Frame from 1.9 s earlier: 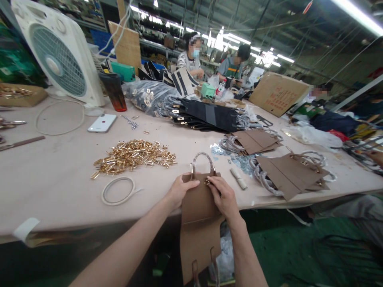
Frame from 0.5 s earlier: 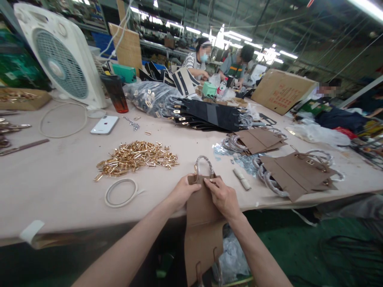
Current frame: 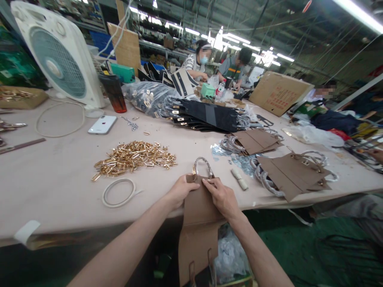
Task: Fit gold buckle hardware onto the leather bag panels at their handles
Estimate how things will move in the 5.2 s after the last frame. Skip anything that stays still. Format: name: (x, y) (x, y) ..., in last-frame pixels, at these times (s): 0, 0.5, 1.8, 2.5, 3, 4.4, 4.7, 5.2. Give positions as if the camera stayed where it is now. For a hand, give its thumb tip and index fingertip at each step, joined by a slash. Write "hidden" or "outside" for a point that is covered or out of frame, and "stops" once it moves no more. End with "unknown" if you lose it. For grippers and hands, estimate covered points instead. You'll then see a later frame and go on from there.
gold twist-lock buckle: (205, 181) (205, 180) (201, 188) (198, 179) stops
left hand: (203, 188)/(204, 180) (203, 187)/(204, 182) (197, 187)/(195, 174) (190, 190)/(187, 186) (188, 190)/(187, 184) (188, 175)/(189, 171) (189, 175)/(190, 169) (196, 184)/(200, 180)
right hand: (214, 189)/(203, 180) (212, 187)/(204, 182) (210, 196)/(205, 182) (183, 165)/(178, 161) (164, 168)/(160, 162) (200, 178)/(200, 175) (198, 181)/(199, 177) (204, 181)/(204, 178)

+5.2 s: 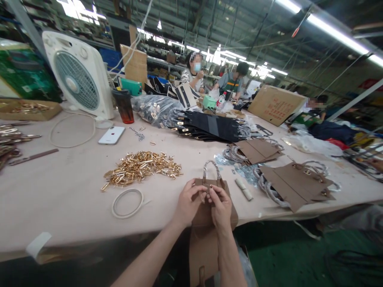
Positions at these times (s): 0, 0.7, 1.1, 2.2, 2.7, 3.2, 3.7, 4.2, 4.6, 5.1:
brown leather bag panel with handles: (207, 228) (208, 230) (208, 229) (207, 230) (207, 233) (209, 220) (217, 217) (217, 216) (217, 216) (213, 227)
small gold strap loop: (209, 194) (209, 195) (209, 194) (204, 187) (200, 188) (196, 193) hidden hidden hidden (200, 191)
small gold strap loop: hidden hidden hidden hidden hidden hidden hidden (160, 162) (189, 160) (233, 188)
left hand: (204, 194)/(207, 190) (204, 195)/(206, 193) (205, 193)/(205, 192) (196, 185)/(199, 181) (195, 187)/(199, 183) (191, 189)/(193, 190) (190, 192)/(192, 190) unknown
right hand: (211, 191)/(211, 188) (211, 192)/(212, 192) (211, 191)/(212, 192) (205, 190)/(206, 189) (202, 192)/(200, 190) unknown

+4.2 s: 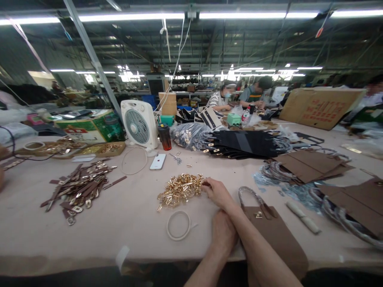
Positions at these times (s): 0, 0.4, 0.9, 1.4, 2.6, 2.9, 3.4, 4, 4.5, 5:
brown leather bag panel with handles: (275, 249) (275, 248) (274, 262) (273, 264) stops
small gold strap loop: (202, 184) (233, 182) (289, 214) (287, 221) (280, 210) (283, 214) (279, 213) stops
right hand: (203, 187)/(200, 186) (235, 184)/(231, 178) (293, 214)/(287, 207) (290, 217)/(284, 214) (281, 210)/(277, 208) (282, 211)/(279, 211) (281, 213)/(278, 212) (281, 211)/(279, 212) (278, 214)/(275, 214) (301, 218)/(297, 212)

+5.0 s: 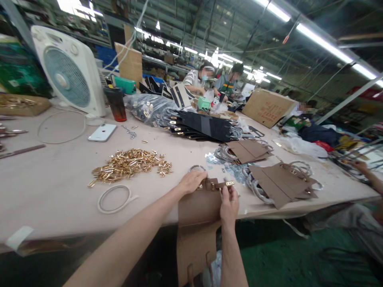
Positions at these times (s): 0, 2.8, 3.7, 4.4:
brown leather bag panel with handles: (198, 225) (199, 216) (198, 226) (196, 223)
silver lock backing plate: hidden hidden (223, 171) (205, 175)
left hand: (207, 172)/(204, 183) (199, 191)/(199, 182) (202, 190)/(199, 180) (199, 187)/(200, 179)
right hand: (227, 188)/(227, 184) (225, 226)/(228, 219) (222, 170)/(223, 170) (206, 175)/(204, 176)

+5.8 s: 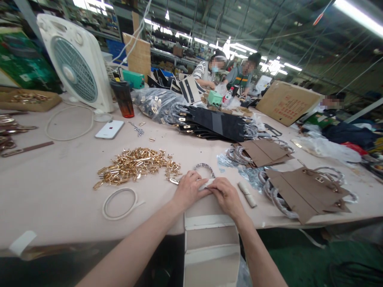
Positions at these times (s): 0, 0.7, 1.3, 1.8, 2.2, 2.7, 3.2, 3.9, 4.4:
brown leather bag panel with handles: (209, 235) (210, 235) (209, 237) (211, 224) (211, 234) (212, 240) (213, 246) stops
small silver backing washer: hidden hidden hidden hidden hidden (245, 175) (252, 172) (232, 191) (230, 190)
left hand: (211, 192)/(209, 182) (211, 191)/(210, 182) (211, 192)/(211, 181) (211, 192)/(211, 181) (211, 193)/(211, 181) (212, 195)/(212, 181) (212, 199)/(216, 186) (228, 198)/(225, 191) (228, 198)/(227, 194)
right hand: (212, 189)/(207, 189) (211, 185)/(208, 186) (215, 189)/(210, 184) (253, 172)/(249, 170) (246, 175)/(243, 174) (245, 176)/(244, 175) (252, 174)/(249, 173) (236, 192)/(234, 191) (234, 193)/(231, 189)

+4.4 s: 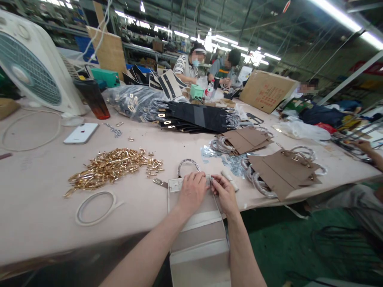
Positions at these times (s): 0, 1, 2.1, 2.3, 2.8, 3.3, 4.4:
brown leather bag panel with handles: (197, 234) (198, 235) (198, 228) (197, 227) (196, 227) (196, 236) (188, 237)
small silver backing washer: hidden hidden hidden hidden (207, 161) hidden (215, 187)
left hand: (209, 187)/(208, 183) (210, 187)/(206, 180) (209, 189)/(206, 180) (208, 190)/(207, 180) (209, 190)/(207, 180) (209, 191)/(206, 181) (174, 195)/(174, 189)
right hand: (213, 180)/(212, 178) (207, 181)/(206, 180) (224, 167)/(222, 165) (217, 161)/(214, 158) (207, 162)/(207, 163) unknown

